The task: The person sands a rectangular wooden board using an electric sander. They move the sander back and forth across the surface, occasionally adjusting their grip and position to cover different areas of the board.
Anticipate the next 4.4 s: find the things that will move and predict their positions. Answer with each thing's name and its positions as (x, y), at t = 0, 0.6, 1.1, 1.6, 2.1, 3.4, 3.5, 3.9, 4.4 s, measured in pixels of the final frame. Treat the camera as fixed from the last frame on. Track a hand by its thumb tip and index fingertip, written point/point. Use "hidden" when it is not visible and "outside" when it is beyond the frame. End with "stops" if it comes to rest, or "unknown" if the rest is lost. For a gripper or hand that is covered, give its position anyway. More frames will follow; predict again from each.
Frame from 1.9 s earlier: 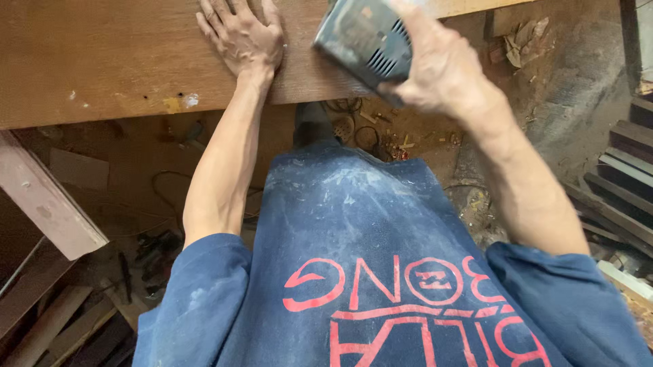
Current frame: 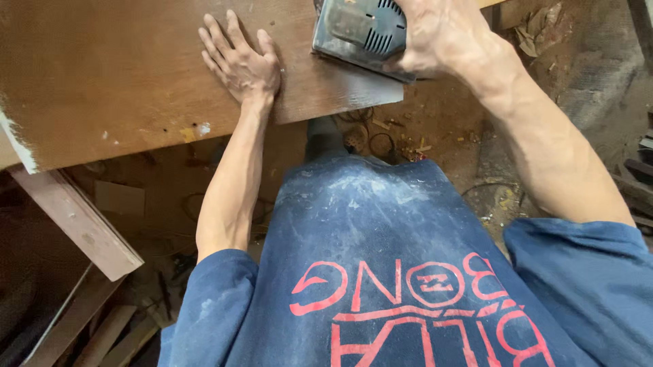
gray-blue electric sander: hidden (356, 12) outside (348, 34) outside outside outside outside outside
left hand: (259, 36)/(228, 14) (257, 33)/(226, 10) (255, 36)/(223, 13) (264, 45)/(231, 16) (259, 48)/(226, 21) (270, 36)/(237, 6) (271, 36)/(239, 7) (281, 35)/(250, 7) (276, 34)/(244, 3)

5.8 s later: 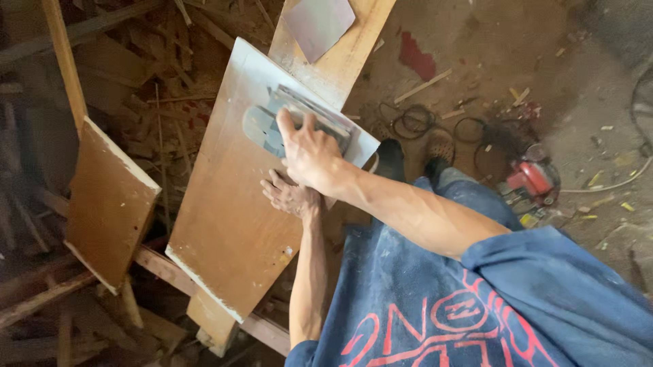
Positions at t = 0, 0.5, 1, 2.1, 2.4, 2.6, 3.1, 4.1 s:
gray-blue electric sander: (291, 124) (288, 115) (227, 52) (298, 152) (283, 143) (268, 134) (267, 136) (282, 131)
left hand: (296, 170)/(271, 172) (298, 169)/(274, 171) (300, 161)/(274, 162) (272, 147)/(262, 129) (250, 130)/(246, 114) (229, 119)/(225, 104) (224, 120)/(219, 104) (248, 118)/(241, 102)
right hand: (285, 163)/(286, 110) (288, 155)/(288, 96) (228, 88)/(229, 33) (303, 202)/(296, 153) (296, 190)/(285, 140) (277, 184)/(266, 130) (279, 188)/(265, 131) (287, 184)/(285, 126)

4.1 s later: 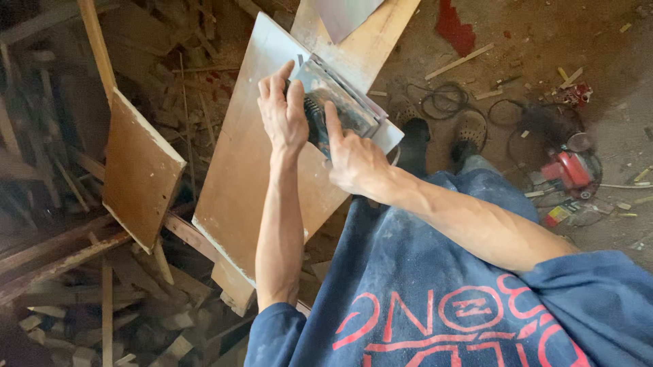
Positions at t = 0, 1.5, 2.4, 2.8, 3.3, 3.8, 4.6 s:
gray-blue electric sander: (332, 105) (273, 54) (330, 123) (339, 144) (302, 110) (279, 73) (263, 45)
left hand: (295, 84)/(290, 63) (218, 8)/outside (281, 90)/(284, 78) (295, 120)/(297, 108) (250, 84)/(254, 71) (223, 40)/(228, 28) (201, 0)/outside
right hand: (327, 165)/(336, 100) (265, 113)/(274, 40) (321, 178)/(329, 112) (336, 199)/(342, 137) (299, 170)/(303, 105) (273, 136)/(277, 67) (261, 104)/(261, 31)

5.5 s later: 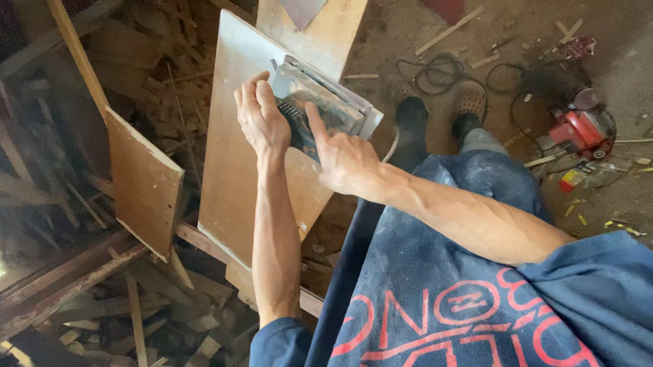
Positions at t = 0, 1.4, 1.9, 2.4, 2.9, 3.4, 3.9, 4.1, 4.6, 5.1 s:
gray-blue electric sander: (318, 109) (310, 80) (262, 38) (282, 44) (347, 131) (346, 108) (308, 68) (282, 44) (275, 24) (274, 51)
left hand: (260, 84)/(265, 74) (255, 55)/(261, 54) unknown
right hand: (326, 169)/(316, 100) (342, 108)/(307, 59) (294, 53)/outside (301, 79)/(259, 20) (366, 161)/(354, 100) (360, 149)/(362, 85) (292, 110)/(313, 50) (277, 84)/(281, 27) (271, 57)/outside (273, 87)/(273, 26)

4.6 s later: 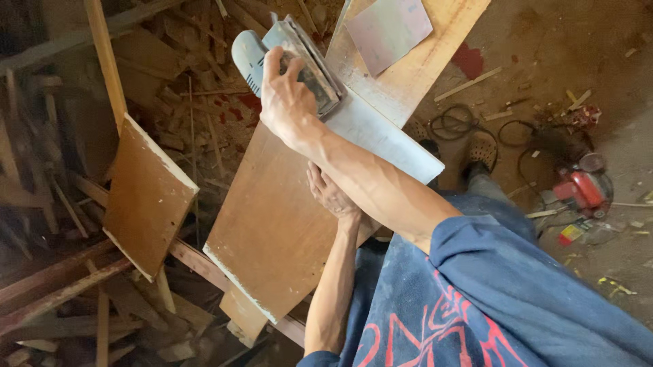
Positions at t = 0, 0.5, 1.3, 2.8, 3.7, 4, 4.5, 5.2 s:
gray-blue electric sander: (284, 69) (281, 92) (271, 64) (279, 50) (366, 138) (390, 158) (341, 119) (252, 64)
left hand: (348, 170)/(322, 161) (352, 166)/(326, 155) (350, 164)/(325, 155) (343, 160)/(322, 149) (331, 159)/(314, 148) (333, 159)/(314, 148) (334, 162)/(315, 151) (330, 169)/(309, 160)
right hand: (278, 96)/(281, 47) (277, 123)/(282, 71) (271, 91)/(270, 40) (276, 76)/(283, 25) (349, 173)/(370, 116) (381, 198)/(400, 140) (331, 153)/(347, 99) (251, 93)/(242, 42)

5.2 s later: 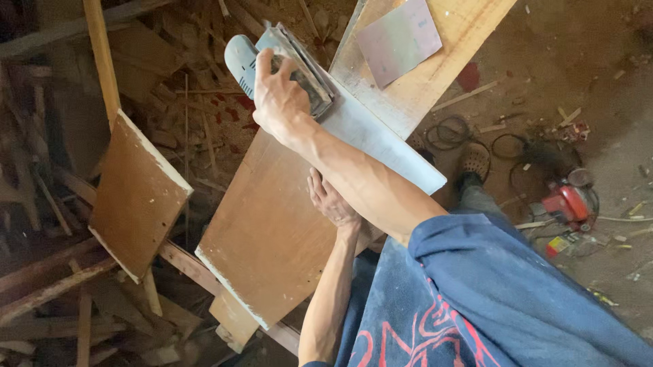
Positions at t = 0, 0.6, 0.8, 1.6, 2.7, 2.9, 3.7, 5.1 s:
gray-blue electric sander: (278, 71) (296, 106) (308, 134) (380, 184) (299, 79) (318, 79) (343, 157) (376, 180)
left hand: (346, 179)/(324, 169) (344, 184)/(319, 171) (337, 182)/(314, 169) (330, 178)/(306, 169) (332, 160)/(316, 148) (335, 158)/(319, 146) (319, 147)/(303, 134) (338, 157)/(339, 150)
right hand: (274, 100)/(270, 50) (288, 139)/(291, 88) (298, 167)/(302, 117) (377, 218)/(381, 166) (296, 94)/(301, 50) (302, 80)/(303, 73) (348, 188)/(353, 139) (384, 231)/(379, 175)

